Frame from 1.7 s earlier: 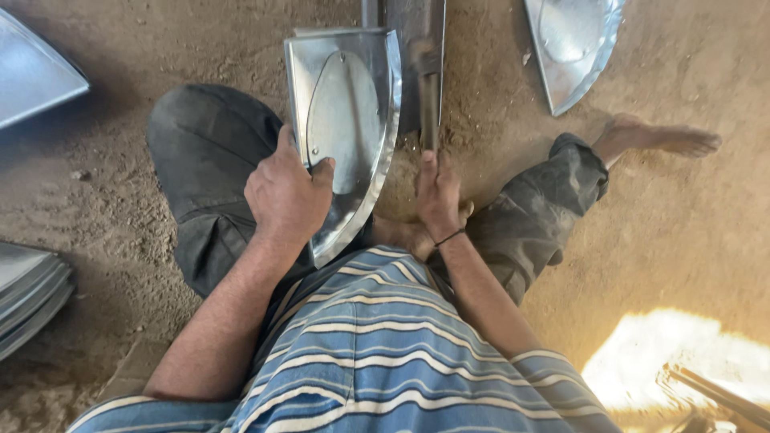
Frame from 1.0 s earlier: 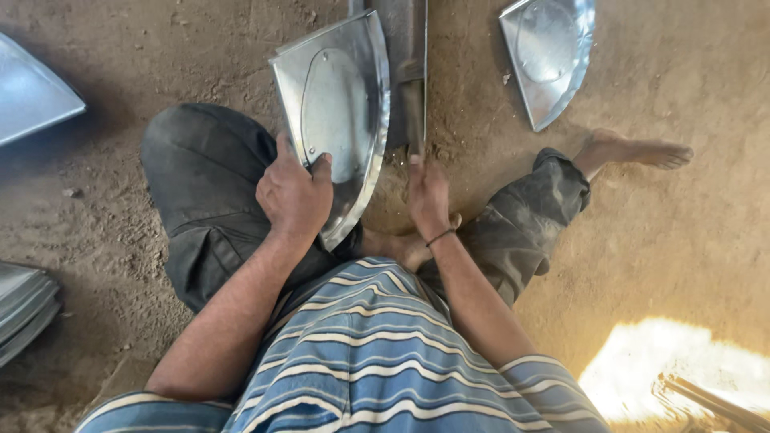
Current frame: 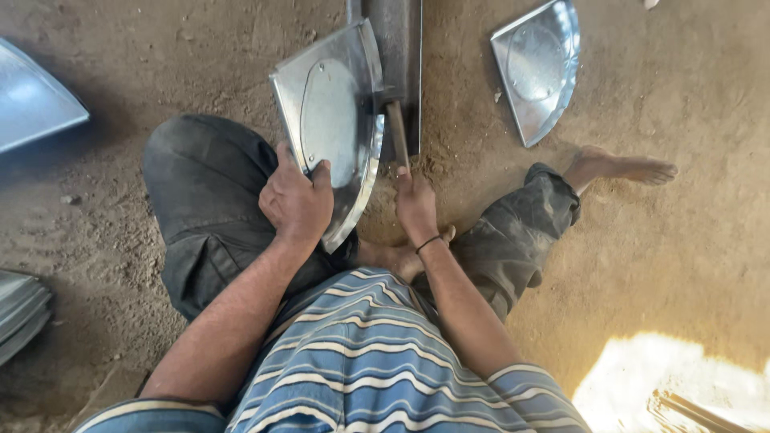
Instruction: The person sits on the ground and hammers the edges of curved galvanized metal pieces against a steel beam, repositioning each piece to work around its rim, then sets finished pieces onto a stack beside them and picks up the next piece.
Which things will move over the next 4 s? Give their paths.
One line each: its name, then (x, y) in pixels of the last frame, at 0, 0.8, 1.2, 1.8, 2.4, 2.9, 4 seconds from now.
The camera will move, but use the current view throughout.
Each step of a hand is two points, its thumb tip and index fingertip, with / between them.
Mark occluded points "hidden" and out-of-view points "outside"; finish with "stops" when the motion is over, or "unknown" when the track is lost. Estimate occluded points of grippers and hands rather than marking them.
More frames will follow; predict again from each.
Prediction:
quarter-circle galvanized metal piece: (332, 124) (333, 121) (335, 110) (335, 103) (335, 97) (346, 101) (332, 65)
wooden-handled hammer: (397, 136) (413, 135) (402, 146) (413, 141) (418, 152) (405, 172) (406, 132)
left hand: (324, 167)/(291, 145) (329, 164)/(301, 149) (331, 158)/(300, 141) (336, 150)/(308, 134) (340, 136)/(314, 120) (344, 149)/(329, 131) (338, 104)/(327, 99)
right hand: (402, 165)/(402, 183) (409, 171)/(408, 185) (403, 184)/(404, 194) (410, 183)/(411, 192) (414, 190)/(413, 196) (405, 207)/(406, 217) (411, 175)/(406, 195)

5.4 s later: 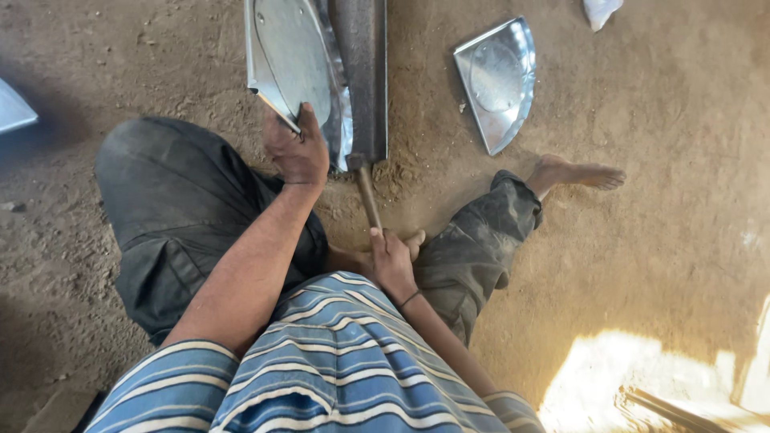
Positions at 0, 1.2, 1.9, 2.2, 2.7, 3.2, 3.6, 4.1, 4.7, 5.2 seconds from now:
quarter-circle galvanized metal piece: (295, 60) (300, 98) (300, 109) (301, 110) (302, 123) (302, 136) (295, 149) (296, 156) (296, 165) (289, 167)
wooden-handled hammer: (368, 198) (372, 150) (363, 149) (364, 149) (371, 140) (374, 132) (378, 137) (366, 140) (367, 137) (367, 144)
left hand: (306, 92)/(286, 88) (294, 136)/(268, 109) (293, 145)/(263, 120) (293, 144)/(264, 119) (287, 150)/(255, 122) (284, 152)/(260, 123) (274, 161)/(254, 134) (274, 170)/(252, 137) (274, 175)/(251, 138) (261, 179)/(238, 142)
right hand: (377, 228)/(376, 244) (370, 183)/(368, 202) (368, 184)/(366, 198) (368, 184)/(368, 200) (371, 175)/(370, 191) (374, 174)/(372, 193) (376, 176)/(371, 194) (364, 176)/(363, 197) stops

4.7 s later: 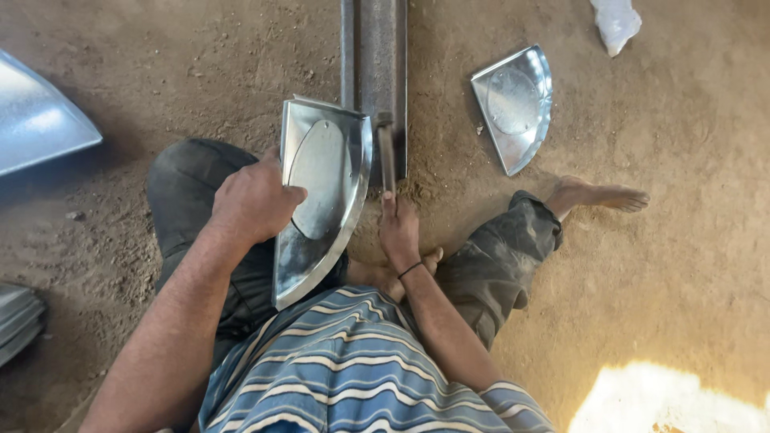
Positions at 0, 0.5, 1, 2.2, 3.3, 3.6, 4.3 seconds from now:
quarter-circle galvanized metal piece: (321, 184) (314, 187) (311, 190) (303, 178) (284, 192) (294, 180) (363, 116)
wooden-handled hammer: (387, 159) (387, 165) (438, 225) (412, 231) (416, 226) (422, 231) (447, 227)
left hand: (301, 193)/(282, 160) (290, 197)/(271, 163) (256, 143)/(262, 152) (285, 151)/(270, 130) (264, 152)/(249, 144) (277, 144)/(263, 130) (341, 104)/(310, 90)
right hand: (385, 195)/(385, 212) (385, 196)/(383, 212) (420, 236)/(422, 246) (393, 257)/(395, 256) (400, 246)/(403, 247) (400, 250)/(403, 249) (416, 240)/(417, 247)

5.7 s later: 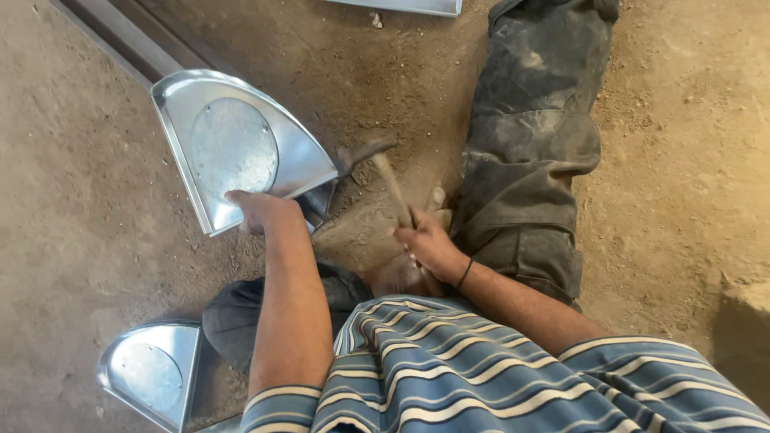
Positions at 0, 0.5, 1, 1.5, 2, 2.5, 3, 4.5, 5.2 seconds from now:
quarter-circle galvanized metal piece: (235, 147) (237, 151) (229, 180) (211, 203) (108, 363) (106, 407) (157, 350) stops
wooden-handled hammer: (392, 190) (406, 154) (403, 187) (406, 184) (407, 181) (422, 167) (428, 166) (420, 215) (420, 215)
quarter-circle galvanized metal piece: (409, 6) (409, 6) (409, 6) (409, 6) (409, 6) (409, 6) (409, 6) (409, 6) outside
left hand: (222, 189)/(253, 218) (215, 186)/(231, 210) (228, 219)/(242, 189) (226, 222)/(232, 195) (149, 387)/(157, 365) (151, 384)/(172, 382) (189, 330)/(176, 345) (274, 278)/(256, 283) (277, 276)/(261, 280)
right hand: (393, 230)/(399, 228) (394, 209)/(404, 204) (390, 204)/(397, 207) (393, 196)/(401, 201) (390, 191)/(397, 197) (413, 184)/(420, 188) (419, 185)/(425, 188) (442, 53)/(449, 64) (454, 30)/(454, 33)

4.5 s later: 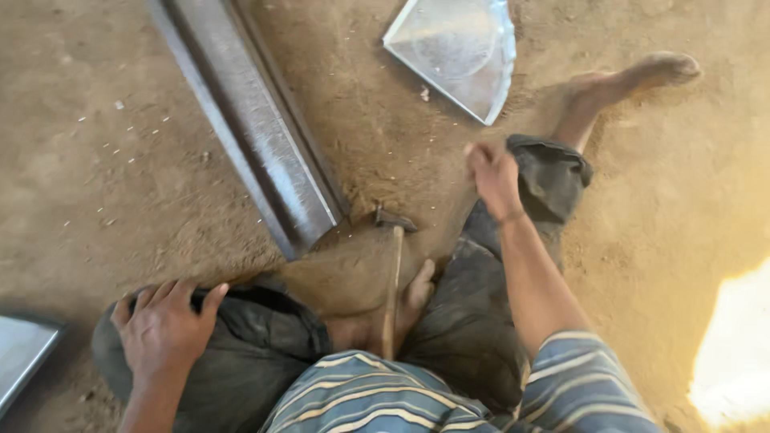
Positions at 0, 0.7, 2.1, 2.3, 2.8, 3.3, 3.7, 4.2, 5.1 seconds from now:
wooden-handled hammer: (393, 271) (393, 271) (399, 239) (405, 232) (381, 231) (347, 228) (349, 218) (331, 221) (342, 203)
quarter-circle galvanized metal piece: (457, 48) (449, 58) (250, 224) (210, 168) (166, 177) (161, 176) (159, 174) (171, 171) (195, 192)
left hand: (222, 289)/(192, 286) (221, 285)/(192, 283) (214, 222)/(151, 170) (162, 158)/(90, 107) (200, 205)/(157, 201) (186, 204)/(147, 200) (187, 206)/(147, 205) (193, 211)/(148, 198) (195, 225)/(149, 206)
right hand: (470, 147)/(468, 156) (472, 131)/(471, 132) (390, 274)/(409, 260) (394, 263)/(411, 253) (380, 278)/(388, 285) (353, 261)/(357, 278) (356, 256)/(356, 270) (342, 248)/(351, 256) (350, 233)/(359, 252)

